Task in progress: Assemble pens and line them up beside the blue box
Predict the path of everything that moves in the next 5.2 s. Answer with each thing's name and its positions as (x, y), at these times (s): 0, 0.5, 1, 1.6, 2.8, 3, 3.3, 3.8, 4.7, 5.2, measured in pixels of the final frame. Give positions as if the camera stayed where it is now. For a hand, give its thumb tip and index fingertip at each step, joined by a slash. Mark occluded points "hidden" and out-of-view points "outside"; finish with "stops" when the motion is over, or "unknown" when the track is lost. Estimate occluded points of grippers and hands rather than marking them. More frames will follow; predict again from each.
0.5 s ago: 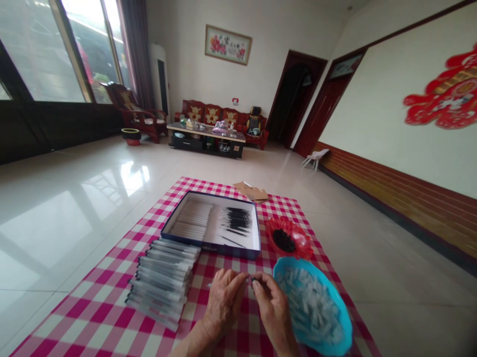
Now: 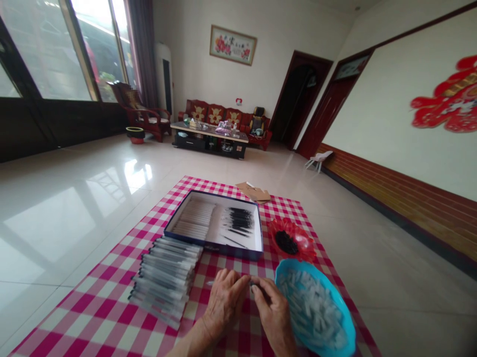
translucent pen barrel: (233, 283) (232, 283) (233, 284) (232, 285) (232, 286) (236, 283) (234, 277) (226, 276) (243, 288) (245, 292)
left hand: (244, 285)/(251, 284) (246, 288)/(252, 284) (245, 290)/(251, 288) (245, 291)/(250, 292) (245, 291)/(247, 297) (244, 291)/(250, 286) (238, 279)/(238, 281) (230, 265)/(234, 264) (247, 294)/(253, 281) (247, 294)/(255, 283)
right hand: (256, 286)/(250, 279) (254, 285)/(251, 290) (254, 285)/(251, 293) (254, 284)/(251, 297) (252, 285)/(249, 300) (257, 283)/(250, 295) (259, 284)/(246, 293) unknown

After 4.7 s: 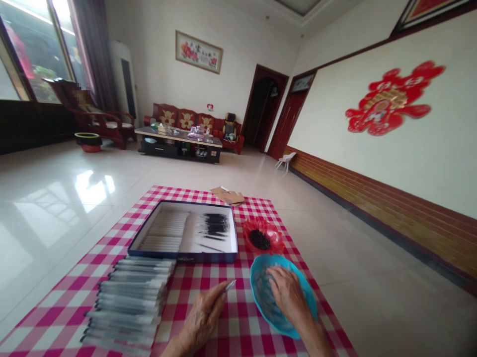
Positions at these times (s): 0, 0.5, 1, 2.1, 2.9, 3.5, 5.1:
translucent pen barrel: (219, 293) (222, 296) (224, 294) (222, 293) (215, 292) (207, 276) (152, 261)
clear pen cap: hidden (246, 272) hidden (232, 278) (227, 281) (221, 271) (168, 262)
left hand: (223, 297)/(229, 282) (223, 297)/(230, 284) (224, 297)/(232, 286) (225, 288)/(225, 307) (214, 296)/(224, 285) (196, 286)/(203, 283) (148, 258)/(155, 255)
right hand: (272, 279)/(264, 274) (245, 278)/(242, 274) unknown

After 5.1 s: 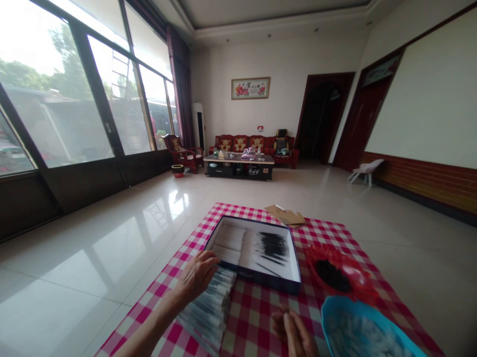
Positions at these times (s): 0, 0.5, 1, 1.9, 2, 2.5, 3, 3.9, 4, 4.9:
translucent pen barrel: hidden hidden (231, 242) (257, 286) (257, 285) (258, 283) (262, 289) (285, 330) (286, 330) (279, 325)
black ink refill: hidden hidden hidden (265, 267) (265, 267) (264, 265) (269, 257) (316, 294) (314, 295) (289, 306)

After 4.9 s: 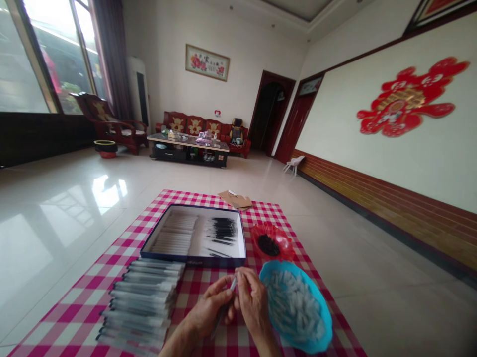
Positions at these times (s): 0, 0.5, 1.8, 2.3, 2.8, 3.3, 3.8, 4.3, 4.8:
translucent pen barrel: (226, 300) (226, 302) (225, 299) (224, 300) (227, 294) (228, 296) (228, 296) (225, 291) (217, 283)
small black pen end plug: hidden hidden hidden (258, 239) (241, 269) (241, 276) stops
right hand: (241, 274)/(235, 273) (290, 272)/(283, 267) (263, 240)/(265, 239) (261, 239)/(257, 238) (245, 271)/(241, 267) (243, 274)/(237, 271) (242, 278)/(236, 276) (244, 280)/(238, 277) (241, 277)/(236, 279)

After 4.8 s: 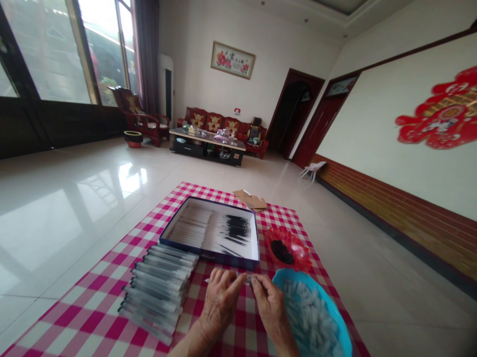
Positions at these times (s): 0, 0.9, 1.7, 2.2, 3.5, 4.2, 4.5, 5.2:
translucent pen barrel: (230, 281) (230, 281) (231, 281) (231, 282) (221, 276) (238, 288) (238, 287) (238, 291)
left hand: (238, 284)/(248, 275) (239, 287)/(247, 281) (239, 287)/(247, 280) (239, 288)/(248, 283) (220, 261)/(226, 258) (246, 283)/(251, 290) (247, 284)/(250, 293) (247, 288)/(252, 289)
right hand: (254, 280)/(249, 280) (256, 278)/(251, 288) (254, 280)/(251, 293) (253, 279)/(251, 296) (238, 281)/(229, 305) (300, 296)/(293, 292) (293, 297)/(286, 290) (283, 281)/(278, 277)

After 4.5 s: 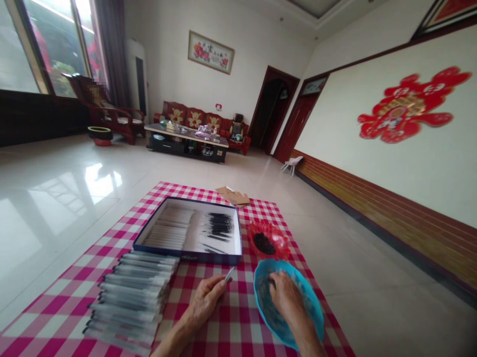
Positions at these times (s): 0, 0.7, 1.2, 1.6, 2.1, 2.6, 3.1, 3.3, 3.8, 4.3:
translucent pen barrel: (221, 284) (220, 288) (225, 290) (226, 289) (220, 286) (226, 286) (226, 291) (229, 301) (226, 303) (219, 300)
clear pen cap: hidden (261, 265) (245, 274) (244, 274) (232, 274) (240, 269) (236, 275) (242, 281) (236, 287) (227, 289)
left hand: (228, 280)/(233, 288) (229, 284)/(235, 284) (230, 289)/(239, 282) (229, 289)/(238, 281) (226, 282)/(235, 277) (228, 286)/(238, 281) (230, 288)/(237, 294) (233, 288)/(239, 302) (232, 293)/(228, 313) (230, 296)/(227, 309)
right hand: (274, 284)/(268, 279) (263, 272)/(258, 269) (245, 272)/(243, 268) (245, 275)/(245, 269) (238, 272)/(237, 267) (246, 265)/(245, 261) (241, 270)/(240, 265) (248, 272)/(243, 267) (244, 277)/(239, 273) (236, 279)/(230, 276)

